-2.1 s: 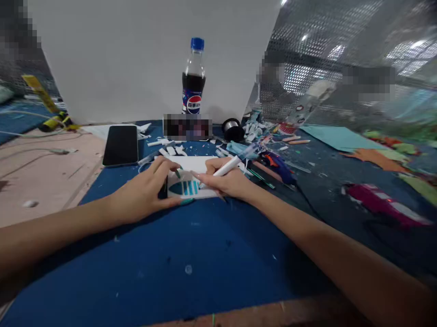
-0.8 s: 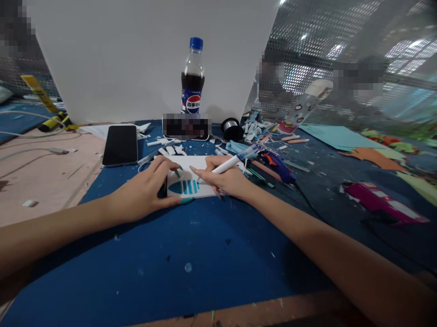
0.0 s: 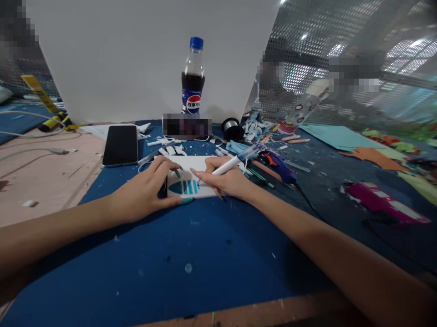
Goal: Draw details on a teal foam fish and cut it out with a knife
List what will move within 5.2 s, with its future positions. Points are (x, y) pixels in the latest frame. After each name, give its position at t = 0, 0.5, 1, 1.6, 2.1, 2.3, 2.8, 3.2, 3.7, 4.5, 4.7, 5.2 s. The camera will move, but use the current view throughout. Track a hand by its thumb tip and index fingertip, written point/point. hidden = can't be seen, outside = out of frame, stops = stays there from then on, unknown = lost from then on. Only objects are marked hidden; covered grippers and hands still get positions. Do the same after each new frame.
right hand: (193, 174)/(218, 180) (194, 176)/(219, 180) (194, 179)/(219, 181) (193, 182)/(220, 183) (193, 185)/(219, 184) (199, 163)/(221, 173) (198, 165)/(221, 173) (194, 169)/(218, 176) stops

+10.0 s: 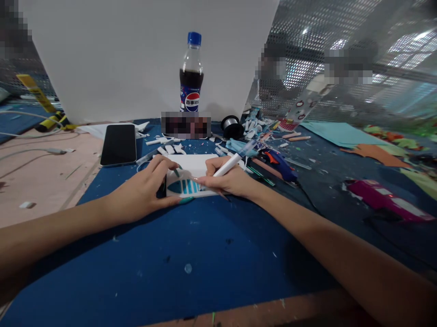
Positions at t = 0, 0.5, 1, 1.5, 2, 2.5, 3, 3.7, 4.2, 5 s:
right hand: (195, 184)/(219, 181) (195, 184)/(218, 180) (196, 183)/(217, 180) (195, 175)/(220, 177) (194, 182)/(218, 180) (195, 183)/(218, 180) (195, 182)/(219, 179) (197, 177)/(222, 177) stops

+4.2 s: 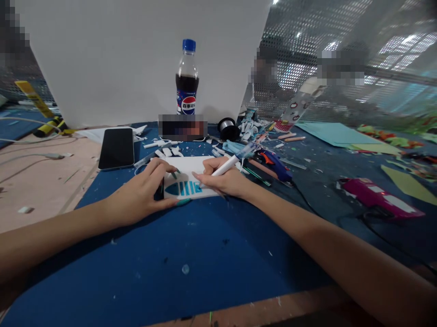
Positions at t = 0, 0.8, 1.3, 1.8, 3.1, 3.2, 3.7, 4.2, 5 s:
right hand: (193, 178)/(217, 180) (191, 177)/(216, 178) (189, 172)/(214, 175) (193, 173)/(215, 175) (190, 170)/(214, 173) (189, 170)/(213, 174) stops

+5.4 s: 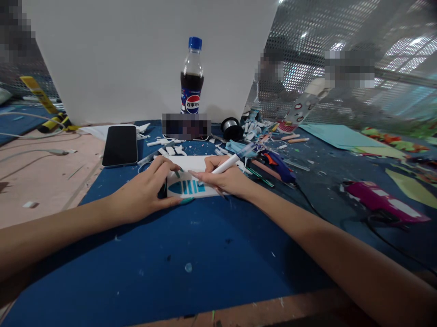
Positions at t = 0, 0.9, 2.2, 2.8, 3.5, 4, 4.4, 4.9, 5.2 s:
white marker pen: (219, 170) (226, 165) (227, 163) (234, 158) (223, 172) (221, 173) (221, 173) (222, 173) (224, 167)
left hand: (184, 195)/(180, 174) (183, 194)/(180, 173) (184, 198)/(176, 156) (184, 198)/(177, 159) (186, 198)/(180, 162) stops
right hand: (192, 175)/(216, 177) (198, 167)/(223, 171) (200, 161)/(225, 169) (208, 148)/(227, 165) (194, 171)/(221, 180) (192, 171)/(220, 182) (192, 173)/(221, 181) (191, 174)/(220, 182) (195, 165)/(220, 175)

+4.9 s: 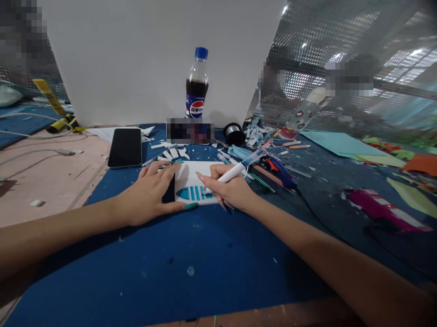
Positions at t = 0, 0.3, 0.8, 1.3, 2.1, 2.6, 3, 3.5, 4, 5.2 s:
white marker pen: (225, 177) (227, 172) (218, 170) stops
right hand: (195, 177)/(223, 186) (199, 169)/(223, 179) (193, 171)/(215, 177) (193, 173)/(215, 178) (191, 175)/(214, 178) (193, 176)/(215, 178) stops

